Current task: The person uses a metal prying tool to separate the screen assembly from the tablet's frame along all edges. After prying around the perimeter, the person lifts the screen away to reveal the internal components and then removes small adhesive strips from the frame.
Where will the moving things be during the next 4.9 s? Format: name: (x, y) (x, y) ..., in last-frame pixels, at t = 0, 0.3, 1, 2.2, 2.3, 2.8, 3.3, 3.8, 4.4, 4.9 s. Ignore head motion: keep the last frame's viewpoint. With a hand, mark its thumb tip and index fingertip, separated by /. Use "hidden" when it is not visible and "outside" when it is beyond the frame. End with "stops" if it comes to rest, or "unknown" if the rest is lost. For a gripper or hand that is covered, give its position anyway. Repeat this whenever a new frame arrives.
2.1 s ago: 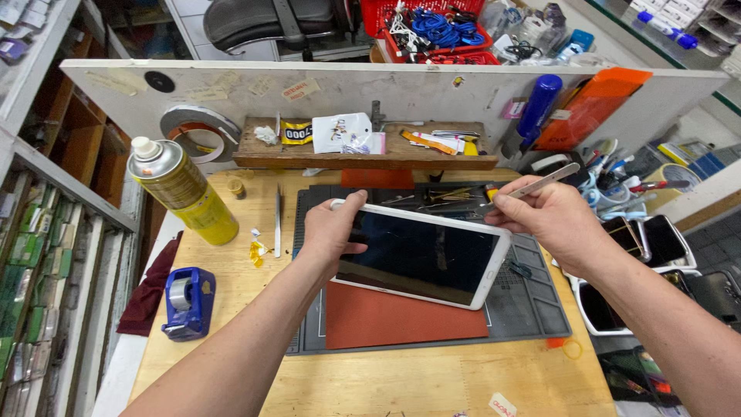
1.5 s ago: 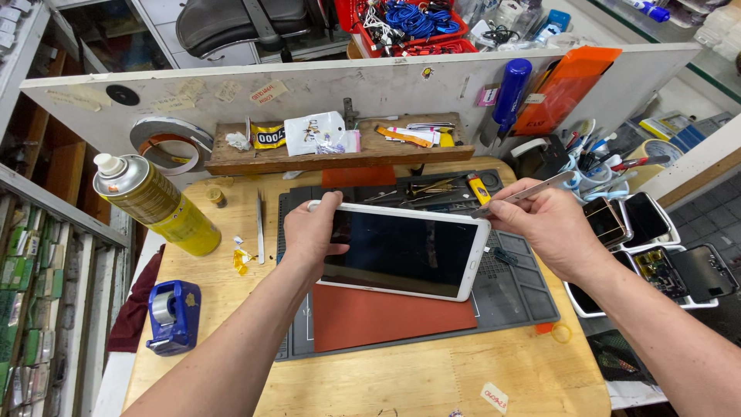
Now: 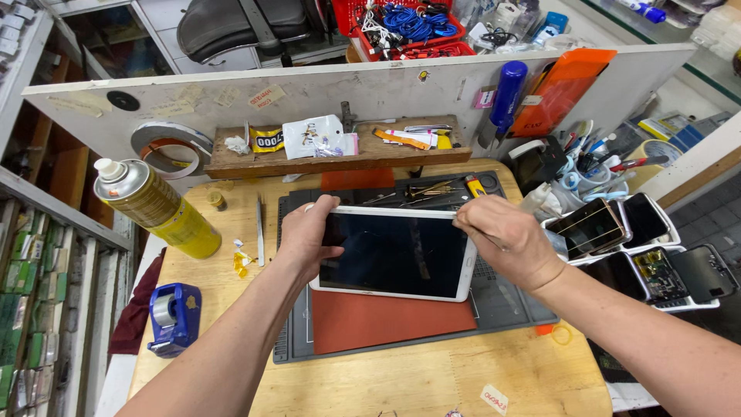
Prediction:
metal prying tool: (486, 231) (514, 208) (517, 218) (523, 193) (520, 189) (487, 195) (452, 210) (445, 240) (439, 222) (438, 225)
left hand: (334, 199)/(337, 211) (337, 197)/(336, 215) (444, 237)/(427, 231) (413, 246)/(402, 227) (412, 246)/(399, 230) (406, 250)/(396, 235) (403, 253)/(388, 237) (405, 249)/(389, 233) stops
right hand: (458, 227)/(465, 223) (474, 216)/(475, 211) (477, 228)/(477, 224) (492, 198)/(488, 199) (494, 196)/(490, 195) (457, 214)/(454, 211) (426, 227)/(424, 224) (419, 239)/(421, 232) (415, 233)/(418, 228) (408, 237)/(413, 235)

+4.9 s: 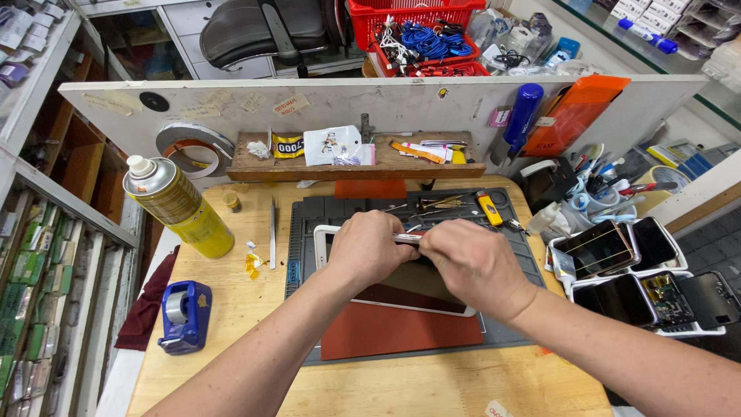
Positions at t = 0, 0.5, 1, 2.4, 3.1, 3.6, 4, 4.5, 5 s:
metal prying tool: (453, 238) (452, 241) (418, 204) (393, 202) (393, 231) (417, 206) (405, 198) (389, 188) (370, 195)
left hand: (415, 254)/(401, 241) (376, 243)/(358, 214) (358, 231)/(350, 232) (356, 235)/(347, 235) (354, 232)/(346, 232) (354, 229)/(346, 229) (355, 229)/(345, 231) (353, 229)/(347, 228) (349, 226)/(344, 230)
right hand: (423, 247)/(429, 246) (426, 246)/(431, 238) (389, 222)/(395, 217) (370, 225)/(379, 222) (379, 234)/(380, 228) (389, 220)/(395, 222) (388, 248)/(379, 242) (364, 208)/(369, 207) (343, 215)/(350, 215)

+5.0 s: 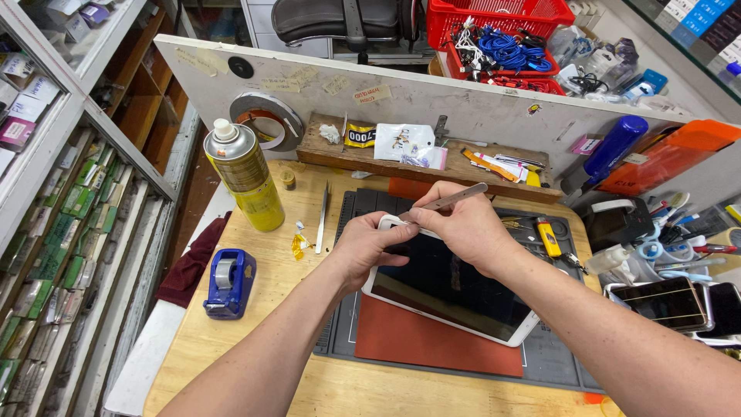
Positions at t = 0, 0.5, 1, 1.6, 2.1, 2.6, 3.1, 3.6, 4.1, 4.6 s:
white tablet: (454, 283) (456, 284) (451, 279) (456, 276) (415, 284) (424, 308) (419, 300) (414, 283) (417, 288) (419, 291)
metal prying tool: (445, 202) (422, 239) (416, 177) (490, 199) (537, 207) (554, 255) (550, 252) (560, 253) (566, 269) (560, 275)
left hand: (414, 228)/(405, 231) (409, 232)/(401, 233) (409, 237)/(403, 233) (399, 248)/(399, 254) (427, 224)/(400, 210) (462, 260)/(451, 221) (442, 222)/(413, 241) (455, 212)/(424, 223) (458, 220)/(440, 230) (470, 215)/(448, 229)
right hand: (413, 216)/(418, 218) (402, 231)/(405, 232) (393, 215)/(401, 215) (454, 218)/(456, 220) (520, 193)/(512, 194) (529, 241)/(523, 241) (524, 239)/(519, 240) (532, 246)/(525, 244) (532, 260)/(533, 263) (520, 268)/(523, 273)

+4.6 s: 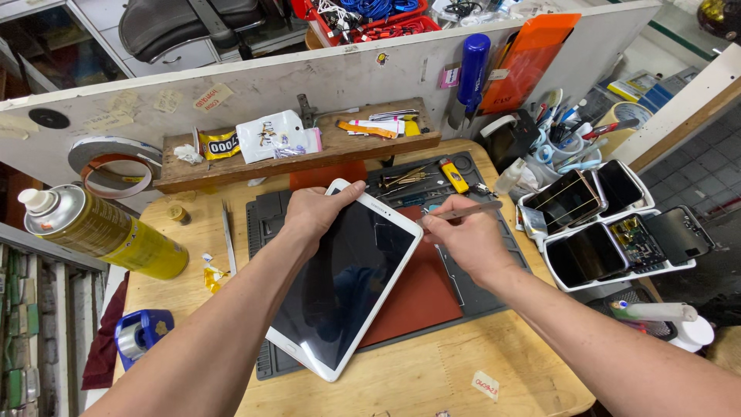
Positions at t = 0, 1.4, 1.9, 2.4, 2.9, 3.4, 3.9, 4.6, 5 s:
white tablet: (340, 278) (351, 280) (349, 278) (351, 280) (349, 280) (350, 282) (355, 285) (353, 299) (339, 291)
metal prying tool: (462, 213) (449, 181) (442, 195) (443, 195) (433, 203) (416, 213) (442, 196) (452, 201) (445, 191)
left hand: (362, 187)/(352, 207) (381, 198)/(366, 211) (383, 200)/(370, 209) (383, 201)/(369, 212) (384, 202)/(368, 211) (381, 203)/(363, 212) (387, 207)/(370, 216) (382, 232)/(373, 231) (381, 229)/(376, 223)
right hand: (426, 221)/(430, 224) (431, 183)/(426, 181) (423, 195)/(418, 193) (424, 196)/(418, 194) (409, 204)/(409, 203) (397, 208)/(401, 207) (420, 199)/(419, 200) (428, 204)/(427, 206) (428, 190)/(424, 190)

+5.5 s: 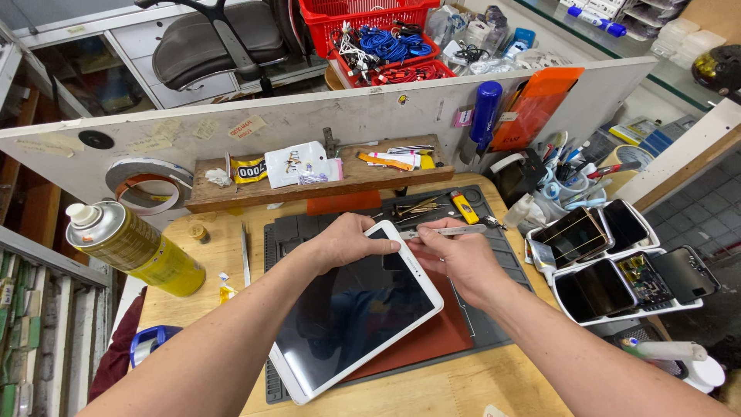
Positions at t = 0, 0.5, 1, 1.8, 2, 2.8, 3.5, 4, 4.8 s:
white tablet: (352, 313) (351, 313) (351, 313) (332, 253) (335, 252) stops
metal prying tool: (443, 232) (435, 234) (437, 222) (481, 211) (473, 211) (472, 211) (469, 202) (469, 207) (442, 223)
left hand: (397, 249)/(387, 247) (397, 246)/(389, 244) (398, 252)/(386, 247) (417, 240)/(393, 229) (419, 232)/(395, 231) (425, 229)/(399, 226) (423, 226)/(396, 229) stops
right hand: (426, 230)/(422, 230) (411, 237)/(409, 236) (415, 221)/(412, 225) (462, 208)/(452, 209) (452, 213)/(445, 209) (450, 213)/(445, 211) (435, 213)/(437, 211) (431, 212)/(436, 212) (426, 219)/(431, 218)

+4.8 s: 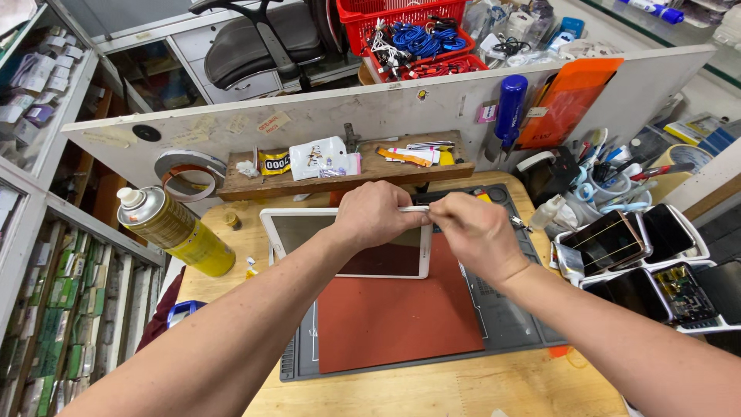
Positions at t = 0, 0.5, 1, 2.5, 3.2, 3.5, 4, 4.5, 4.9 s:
white tablet: (348, 243) (349, 243) (350, 243) (347, 249) (354, 254) (347, 259) (339, 259) (335, 258) (353, 277)
metal prying tool: (452, 219) (474, 199) (469, 188) (442, 189) (453, 179) (443, 193) (439, 197) (437, 200) (445, 205)
left hand: (430, 223)/(402, 224) (427, 226)/(406, 219) (427, 226)/(407, 217) (421, 231)/(404, 222) (365, 241)/(336, 235) (355, 243)/(334, 237) (354, 241)/(342, 234) (366, 245)/(353, 233) (385, 255)/(371, 241)
right hand: (435, 215)/(440, 213) (440, 213)/(442, 209) (436, 203)/(434, 202) (418, 208)/(421, 203) (422, 207)/(423, 203) (420, 203)/(413, 199) (412, 211)/(413, 208) (409, 215)/(409, 212) (417, 216)/(416, 212)

